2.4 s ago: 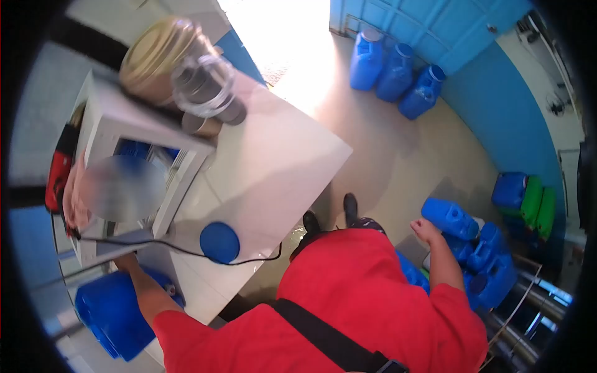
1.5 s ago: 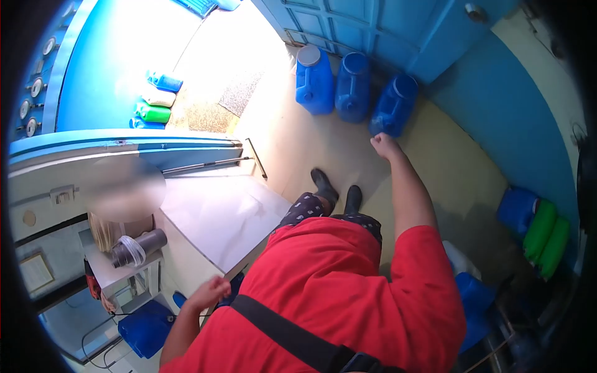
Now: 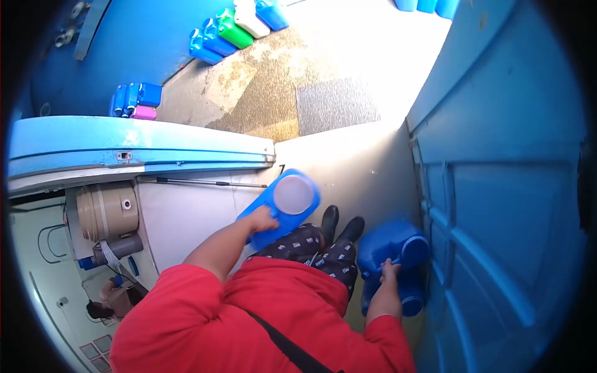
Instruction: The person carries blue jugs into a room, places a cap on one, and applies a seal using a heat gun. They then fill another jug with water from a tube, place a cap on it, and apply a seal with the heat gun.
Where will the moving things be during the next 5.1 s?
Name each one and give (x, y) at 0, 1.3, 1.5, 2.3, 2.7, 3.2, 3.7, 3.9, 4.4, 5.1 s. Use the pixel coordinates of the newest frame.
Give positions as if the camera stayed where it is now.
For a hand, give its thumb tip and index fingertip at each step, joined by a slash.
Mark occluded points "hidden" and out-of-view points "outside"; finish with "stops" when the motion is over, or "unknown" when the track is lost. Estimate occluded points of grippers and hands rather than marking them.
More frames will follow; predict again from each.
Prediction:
blue jug with white cap: (280, 207) (253, 120) (249, 111) (181, 121) (171, 129) (150, 118) (172, 92) (182, 77) (183, 67) (183, 67)
blue jug with blue cap: (392, 248) (340, 35) (312, 25) (218, 48) (198, 58) (190, 71) (195, 57) stops
left hand: (276, 226)/(271, 219) (243, 119)/(242, 125) (239, 103)/(240, 109) (175, 108)/(176, 113) (161, 121)/(163, 125) (141, 113)/(141, 115) (163, 85)/(163, 85) (171, 71)/(171, 71) (163, 71)/(165, 71) (192, 51)/(197, 48)
right hand: (388, 257)/(392, 259) (335, 36)/(339, 39) (310, 26)/(312, 28) (210, 43)/(213, 41) (187, 56)/(191, 54) (182, 69)/(185, 69) (184, 58)/(188, 55) (184, 55)/(188, 50) (167, 118)/(169, 122) (194, 107)/(195, 110)

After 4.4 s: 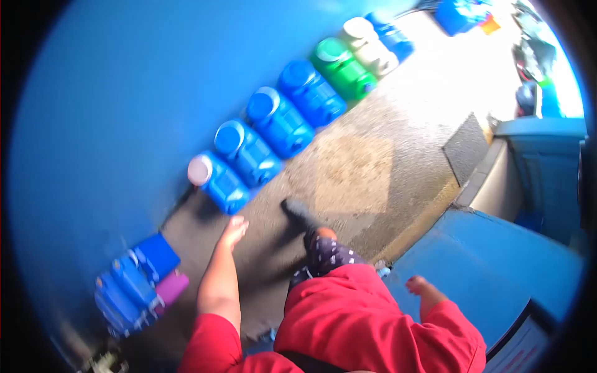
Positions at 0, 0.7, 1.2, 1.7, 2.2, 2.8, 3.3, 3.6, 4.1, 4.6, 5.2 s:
blue jug with blue cap: hidden (527, 226) (527, 226) (527, 226) (527, 226) (527, 226) (527, 226) (528, 226) (528, 228) (536, 238) (548, 186)
left hand: (248, 224)/(243, 220) (433, 157)/(424, 147) (481, 112)/(474, 107) (540, 150)/(539, 146) (556, 170)/(554, 166) (547, 205)/(547, 201) (550, 210)/(548, 205) (537, 257)/(534, 255) (538, 261)/(535, 260) (539, 252)/(535, 251) (554, 165)/(551, 161)
right hand: (404, 285)/(406, 286) (459, 236)/(456, 238) (486, 230)/(483, 233) (509, 216)/(507, 216) (527, 247)/(525, 248) (534, 275)/(532, 276) (542, 245)/(541, 244) (535, 232)/(533, 232) (534, 231)/(533, 231) (541, 246)/(540, 246) (550, 198)/(548, 197)

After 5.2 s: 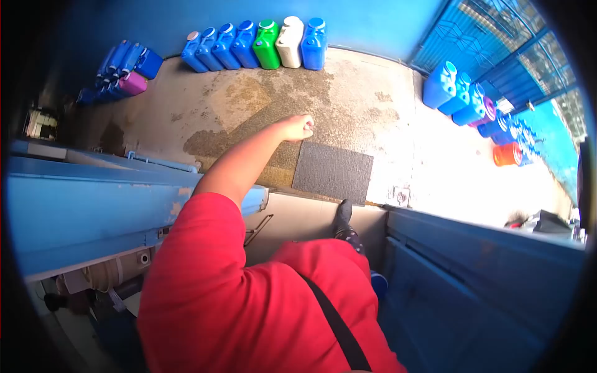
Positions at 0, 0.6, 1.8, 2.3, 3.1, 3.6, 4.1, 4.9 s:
blue jug with blue cap: (378, 284) (375, 144) (201, 70) (174, 86) (179, 54) (176, 51) (176, 51) hidden
left hand: (311, 134)/(310, 125) (225, 96)/(221, 96) (116, 131)/(116, 134) (94, 127)/(92, 127) (96, 108)/(96, 109) (128, 81)/(130, 80) (164, 63)/(169, 61) (244, 65)/(246, 66)
right hand: (357, 290)/(359, 290) (353, 155)/(357, 156) (198, 69)/(201, 68) (169, 87)/(172, 88) (173, 57)/(180, 55) (163, 89)/(168, 90) (160, 134)/(159, 138) (213, 149)/(213, 154)

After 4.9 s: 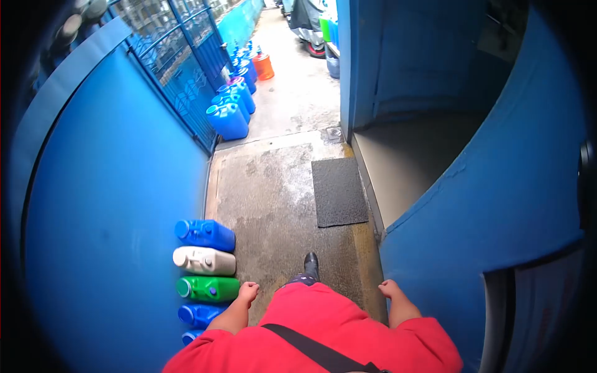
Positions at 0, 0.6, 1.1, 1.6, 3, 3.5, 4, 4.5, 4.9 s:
left hand: (257, 281)/(256, 281) (336, 134)/(333, 132) (363, 98)/(365, 101) (470, 94)/(470, 95) (567, 239)/(566, 245) (564, 268)/(563, 277) unknown
right hand: (377, 285)/(380, 284) (379, 238)/(377, 242) (444, 160)/(445, 161) (473, 170)/(471, 177) unknown

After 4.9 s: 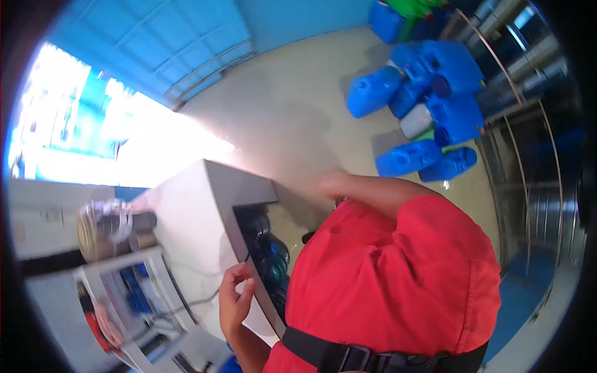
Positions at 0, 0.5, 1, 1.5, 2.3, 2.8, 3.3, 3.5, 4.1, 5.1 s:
blue jug with navy cap and black markings: (451, 67) (451, 67) (451, 67) (452, 66) outside (142, 138) (136, 198) (134, 198) (144, 190) (120, 247)
left hand: (252, 282)/(245, 269) (373, 124)/(369, 115) (420, 78)/(422, 77) (428, 72)/(428, 69) outside (75, 112)/(100, 122) (149, 364)/(148, 358) (162, 316)/(163, 316) (139, 271)/(136, 269) (153, 322)/(142, 334)
right hand: (323, 195)/(323, 193) (411, 177)/(410, 178) (416, 193)/(417, 194) (360, 227)/(355, 231) (385, 52)/(378, 44) (260, 156)/(219, 118) (226, 210)/(204, 190) (219, 209)/(204, 195) (231, 189)/(214, 188) (168, 291)/(141, 283)

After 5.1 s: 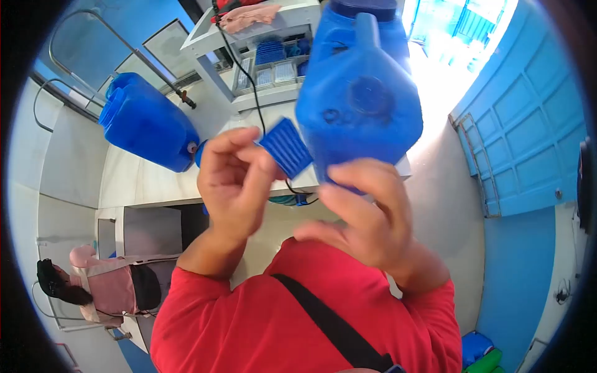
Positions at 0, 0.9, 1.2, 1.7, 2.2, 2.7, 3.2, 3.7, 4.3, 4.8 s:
blue plastic shrink seal: (285, 147) (404, 185) (429, 114) (357, 90) (355, 95) (359, 95) (359, 95) (359, 95) (363, 98) (364, 97)
red and black heat gun: (233, 4) (233, 4) (233, 4) (233, 4) (233, 4) outside outside (522, 200) (507, 259) (461, 235)
left hand: (265, 158)/(247, 131) (355, 148)/(356, 110) (360, 127)/(347, 56) (357, 133)/(306, 38) outside outside/(238, 5) outside (415, 243)/(450, 223) (369, 118)/(374, 38) (329, 107)/(411, 55)
right hand: (312, 216)/(331, 198) (406, 208)/(420, 195) (435, 135)/(444, 130) (376, 109)/(387, 89) (339, 131)/(356, 92) (321, 119)/(351, 52) (372, 52)/outside (407, 222)/(427, 182) (467, 289)/(483, 265) (432, 274)/(434, 259)

